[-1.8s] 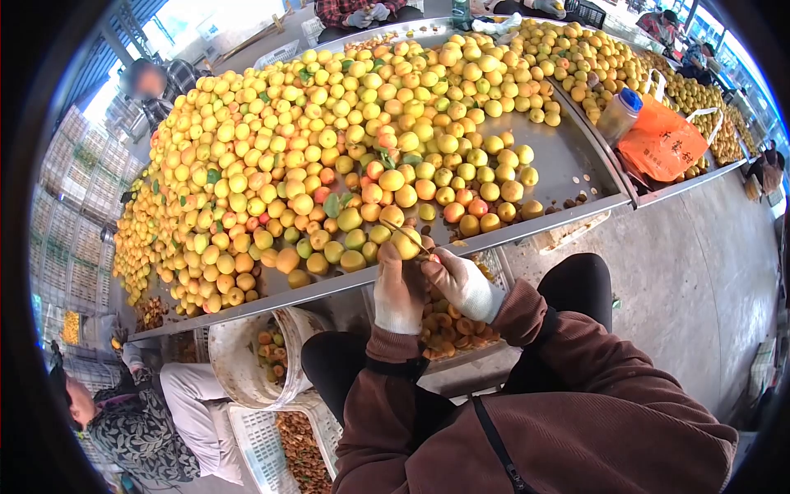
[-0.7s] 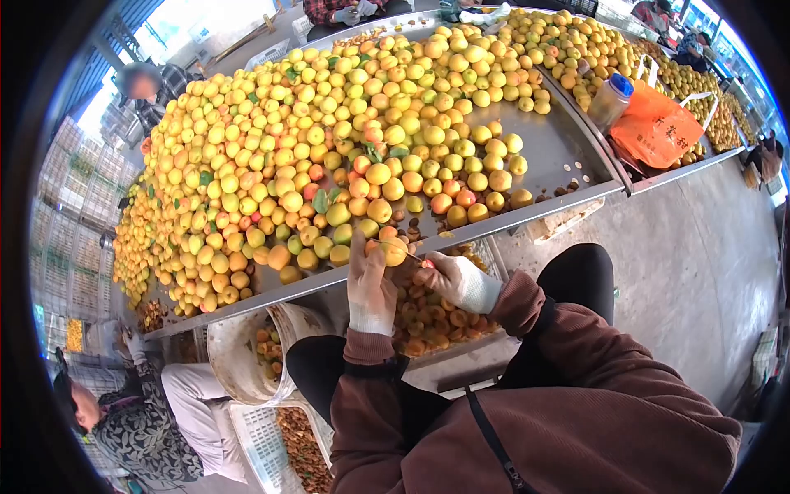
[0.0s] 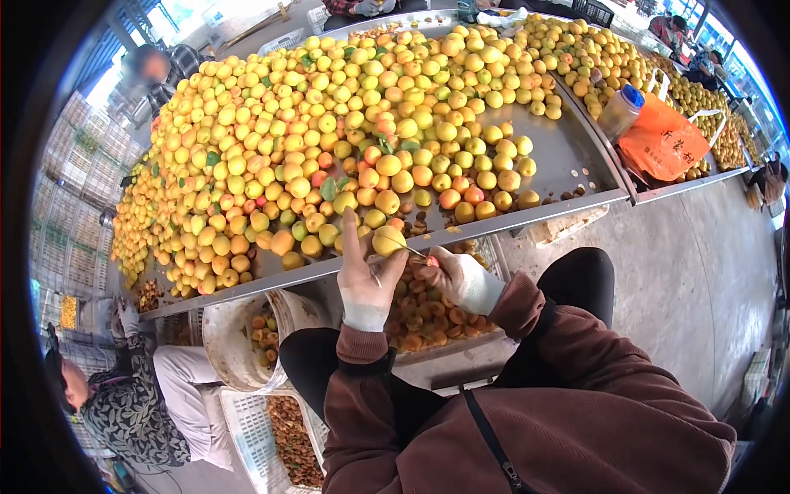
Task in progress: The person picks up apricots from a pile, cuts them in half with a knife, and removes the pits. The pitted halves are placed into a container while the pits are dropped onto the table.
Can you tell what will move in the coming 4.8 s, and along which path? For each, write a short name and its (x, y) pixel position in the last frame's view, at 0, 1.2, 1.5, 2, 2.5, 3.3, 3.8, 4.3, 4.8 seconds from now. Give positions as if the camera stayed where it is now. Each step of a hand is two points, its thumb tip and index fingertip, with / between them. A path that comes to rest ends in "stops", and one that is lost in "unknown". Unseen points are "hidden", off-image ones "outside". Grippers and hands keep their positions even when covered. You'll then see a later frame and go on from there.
curved knife with red handle: (422, 256) (407, 261) (453, 212) (485, 200) (478, 200) (484, 203) (461, 224) (413, 253) (433, 230)
yellow apricot: (388, 241) (414, 261) (419, 265) (439, 268) (434, 272) hidden hidden hidden (409, 262)
left hand: (396, 250)/(347, 211) (408, 260)/(426, 254) (398, 248)/(424, 257) (439, 254)/(434, 248) (454, 275)/(431, 250) (428, 251)/(443, 254) (439, 275)/(450, 261) (402, 246)/(424, 248) (394, 248)/(416, 250)
right hand: (422, 268)/(424, 261) (419, 261)/(428, 253) (442, 231)/(440, 236) (452, 205)/(459, 227) (445, 206)/(449, 228) (457, 204)/(462, 232) (430, 243)/(442, 254) (413, 269)/(418, 247) (419, 239)/(435, 220)

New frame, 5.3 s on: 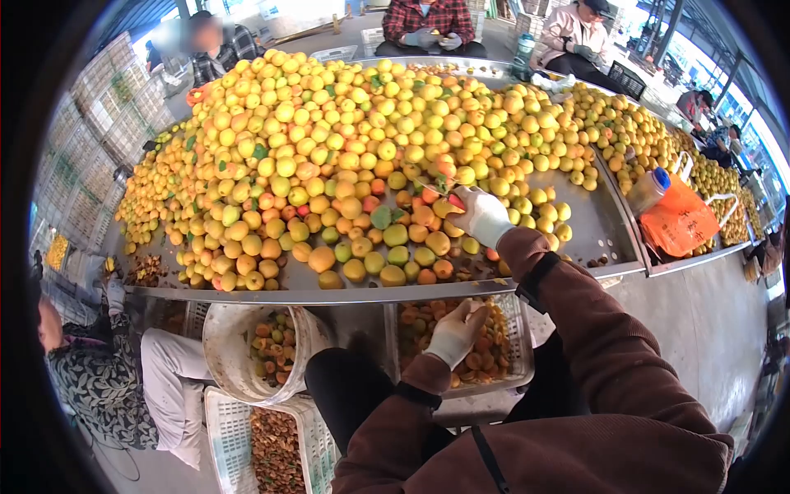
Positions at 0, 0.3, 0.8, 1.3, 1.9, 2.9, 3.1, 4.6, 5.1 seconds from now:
curved knife with red handle: (449, 195) (442, 200) (494, 279) (493, 288) (464, 284) (471, 292) (472, 293) (460, 285) (462, 305)
golden apricot: (444, 207) (436, 218) (459, 285) (470, 297) (446, 297) (449, 280) (452, 279) (440, 276) (445, 292)
left hand: (483, 310)/(481, 306) (433, 278)/(456, 281) (452, 288)/(463, 273) (470, 299)/(476, 284) (456, 302)/(447, 283) (432, 279)/(445, 263) (436, 279)/(449, 263) (438, 280)/(434, 261) (427, 286)/(455, 287)
right hand: (451, 218)/(458, 200) (437, 231)/(452, 213) (498, 292)/(488, 291) (498, 307)/(485, 303) (462, 300)/(447, 302) (473, 309)/(465, 303) (475, 309)/(467, 303) (466, 298)/(458, 295) (456, 323)/(458, 309)

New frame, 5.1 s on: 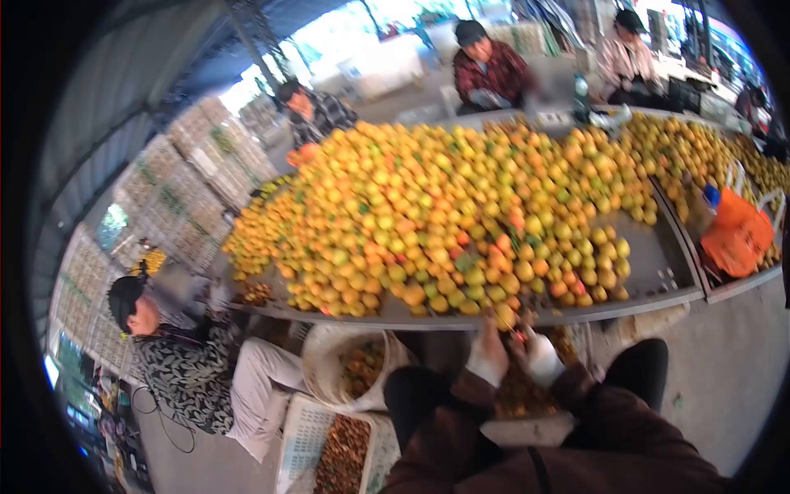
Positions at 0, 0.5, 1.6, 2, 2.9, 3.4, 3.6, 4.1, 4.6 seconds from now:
curved knife with red handle: (518, 330) (539, 304) (555, 301) (584, 299) (614, 278) (626, 284) (618, 284) (579, 286) (553, 305)
golden apricot: (504, 317) (534, 328) (514, 337) (539, 345) (527, 313) hidden hidden hidden hidden
yellow-orange apricot: (508, 282) (508, 282) (508, 282) (508, 282) (508, 282) (508, 282) (509, 282) (520, 274) (519, 319)
left hand: (487, 311)/(512, 314) (517, 321)/(528, 324) (502, 321)/(526, 334) (557, 354)/(535, 325) (522, 289)/(526, 289) (531, 301)/(519, 290) (524, 288)/(514, 268) (537, 277)/(526, 264) (518, 308)/(536, 305)
right hand: (512, 344)/(516, 333) (535, 319)/(543, 320) (548, 304)/(548, 311) (559, 295)/(559, 309) (601, 267)/(602, 288) (615, 275)/(615, 293) (610, 279)/(601, 294) (584, 288)/(569, 292) (557, 311)/(543, 317)

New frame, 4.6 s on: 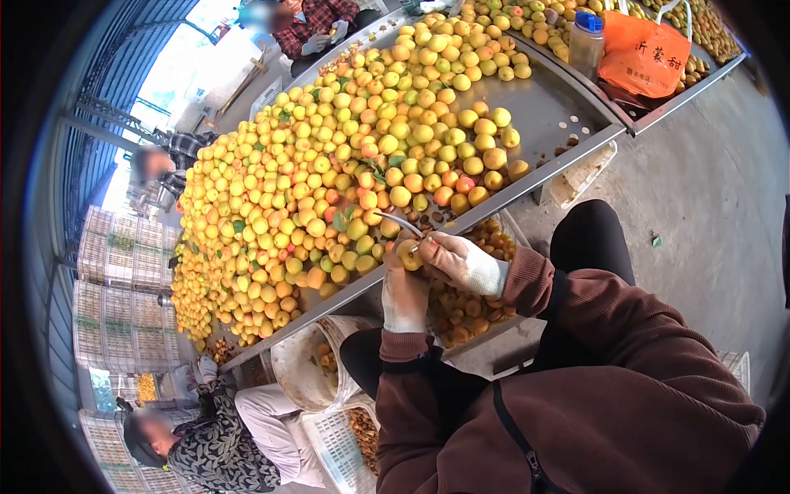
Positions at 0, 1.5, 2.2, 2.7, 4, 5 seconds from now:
curved knife with red handle: (417, 232) (411, 254) (413, 258) (410, 264) (413, 269) (417, 234)
yellow-orange apricot: (409, 254) (386, 265) (393, 254) (392, 263) (388, 261) hidden
left hand: (382, 255)/(411, 235) (368, 266)/(385, 246) (389, 255)/(393, 240) (376, 267)/(391, 250) (369, 261)/(403, 248) (414, 259)/(412, 247)
right hand: (422, 238)/(416, 250) (413, 271)/(419, 261) (423, 268)/(421, 267) (414, 279)/(416, 270) (416, 270)/(416, 270) (410, 246)/(420, 249)

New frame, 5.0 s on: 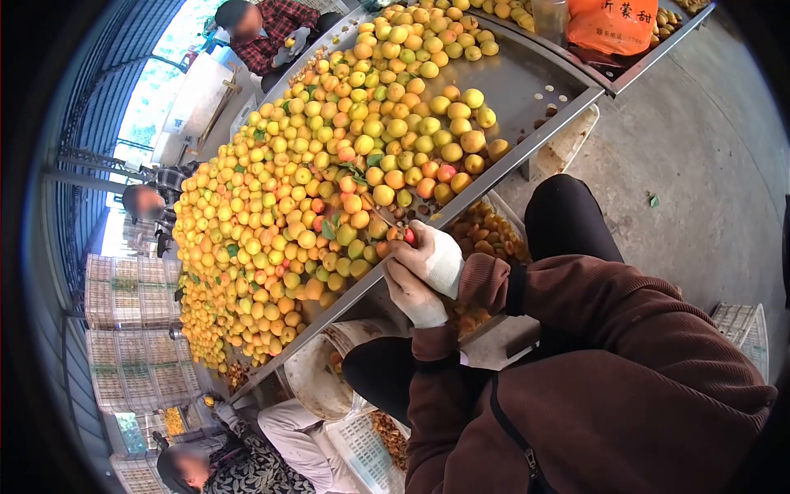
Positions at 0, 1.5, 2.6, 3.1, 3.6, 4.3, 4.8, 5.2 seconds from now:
curved knife with red handle: (401, 232) (422, 197) (431, 168) (468, 145) (467, 147) (421, 193) (402, 207) (384, 229)
yellow-orange apricot: hidden (435, 268) (418, 247) hidden hidden hidden hidden hidden
small orange apricot: (395, 235) (395, 235) (395, 235) (395, 234) (394, 234) (408, 226) (399, 239) (387, 245)
left hand: (401, 258)/(398, 246) (413, 255)/(437, 254) (396, 235)/(417, 241) (377, 208)/(370, 205) (398, 231)/(383, 227) (399, 231)/(393, 218) (371, 244)/(385, 235) (360, 251)/(379, 238)
right hand: (395, 246)/(407, 246) (394, 210)/(403, 226) (411, 169)/(426, 184) (444, 147)/(464, 166) (449, 152)/(466, 173) (406, 208)/(406, 208) (394, 218)/(394, 220) (385, 241)/(393, 249)

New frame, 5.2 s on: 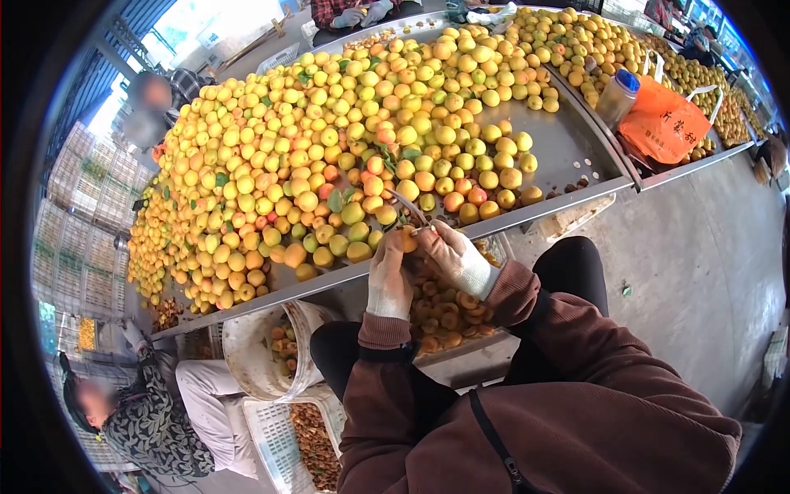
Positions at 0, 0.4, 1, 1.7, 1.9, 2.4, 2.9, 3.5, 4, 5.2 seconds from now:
curved knife with red handle: (422, 222) (426, 227) (412, 235) (410, 249) (412, 249) (411, 249) (424, 239) (447, 209) (447, 206) (456, 215)
small orange apricot: (407, 240) (407, 237) (393, 232) (396, 233) (398, 235) (396, 236) (398, 240) (419, 241) (414, 239) hidden
left hand: (388, 234)/(408, 230) (398, 238)/(409, 229) (380, 234)/(392, 220) (368, 230)/(407, 227) (370, 230)/(407, 230) (377, 231)/(403, 228) (384, 239)/(409, 231) (404, 236)/(416, 232) (423, 234)/(421, 219) (409, 231)/(393, 215)
right hand: (420, 235)/(421, 245) (421, 240)/(424, 236) (413, 249)/(415, 248) (412, 262)/(416, 237) (412, 262)/(417, 242) (412, 262)/(415, 245) (412, 259)/(423, 234) (438, 228)/(429, 223) (440, 227)/(433, 228) (451, 232)/(460, 228)

